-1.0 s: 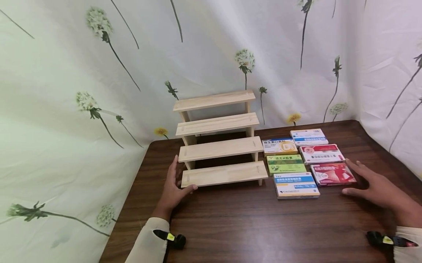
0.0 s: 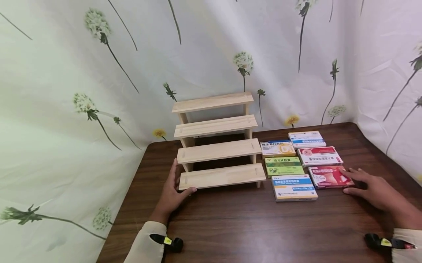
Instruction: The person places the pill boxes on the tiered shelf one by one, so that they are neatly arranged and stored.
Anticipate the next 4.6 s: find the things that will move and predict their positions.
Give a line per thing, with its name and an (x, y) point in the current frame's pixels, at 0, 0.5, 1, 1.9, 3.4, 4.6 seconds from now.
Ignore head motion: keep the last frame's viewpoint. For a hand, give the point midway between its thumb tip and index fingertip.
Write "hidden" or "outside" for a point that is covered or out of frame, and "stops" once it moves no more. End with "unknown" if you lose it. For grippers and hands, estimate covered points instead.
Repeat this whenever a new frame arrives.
red pill box: (331, 177) (331, 177) (332, 177) (335, 176) (306, 133) (259, 97)
right hand: (334, 180) (334, 180) (335, 180) (340, 179) (310, 135) (262, 99)

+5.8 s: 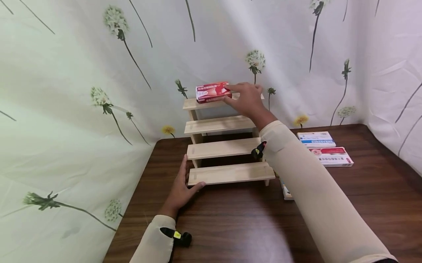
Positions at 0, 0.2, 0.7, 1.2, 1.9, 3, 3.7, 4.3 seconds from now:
red pill box: (214, 92) (211, 93) (205, 96) (205, 99) stops
right hand: (214, 92) (212, 93) (207, 95) (205, 97) (206, 99) (233, 104) (265, 114) (293, 127)

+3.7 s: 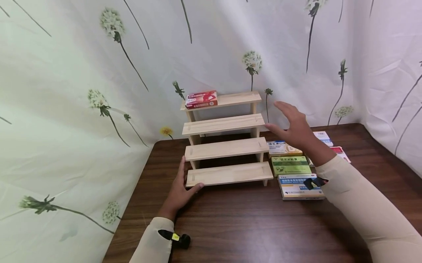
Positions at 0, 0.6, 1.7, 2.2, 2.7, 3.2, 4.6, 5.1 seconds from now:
white pill box with red band: (341, 153) (341, 153) (341, 153) (341, 153) (341, 153) (341, 153) (331, 160) (331, 159)
right hand: (262, 115) (290, 128) (322, 149) (328, 153) (328, 157) (327, 159) (331, 158) (333, 157)

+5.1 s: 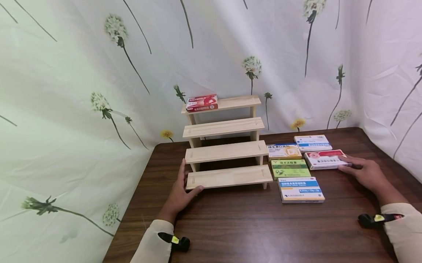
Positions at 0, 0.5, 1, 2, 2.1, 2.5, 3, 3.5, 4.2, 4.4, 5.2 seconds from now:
white pill box with red band: (327, 159) (331, 152) (331, 145) (318, 119) (317, 114) (309, 104) (290, 96) (274, 91) (254, 92) (249, 93) (239, 97)
right hand: (332, 160) (336, 155) (335, 148) (322, 120) (320, 116) (312, 107) (294, 99) (277, 92) (256, 94) (252, 95) (241, 97)

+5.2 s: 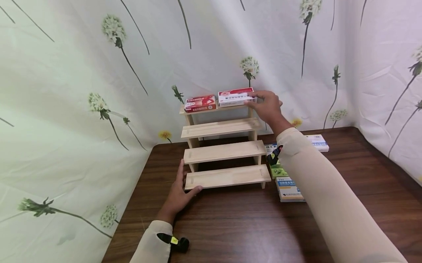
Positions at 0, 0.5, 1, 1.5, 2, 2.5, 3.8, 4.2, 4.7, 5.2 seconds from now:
right hand: (239, 98) (237, 100) (237, 99) (240, 99) (249, 100) (260, 102) (278, 131) (284, 142) (292, 156) (300, 168)

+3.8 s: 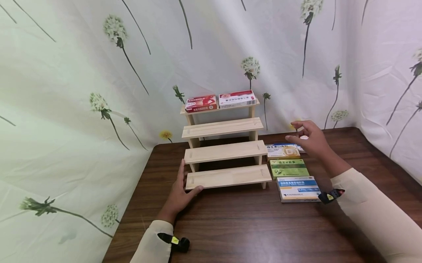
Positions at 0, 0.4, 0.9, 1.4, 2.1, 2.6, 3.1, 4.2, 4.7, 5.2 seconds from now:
blue and white pill box with yellow stripe: (299, 189) (299, 189) (299, 189) (299, 189) (299, 189) (301, 186) (302, 186) (307, 188) (310, 185) (307, 182)
right hand: (279, 131) (285, 142) (292, 156) (301, 169) (305, 184) (305, 187) (305, 187) (308, 187) (311, 183) (310, 181)

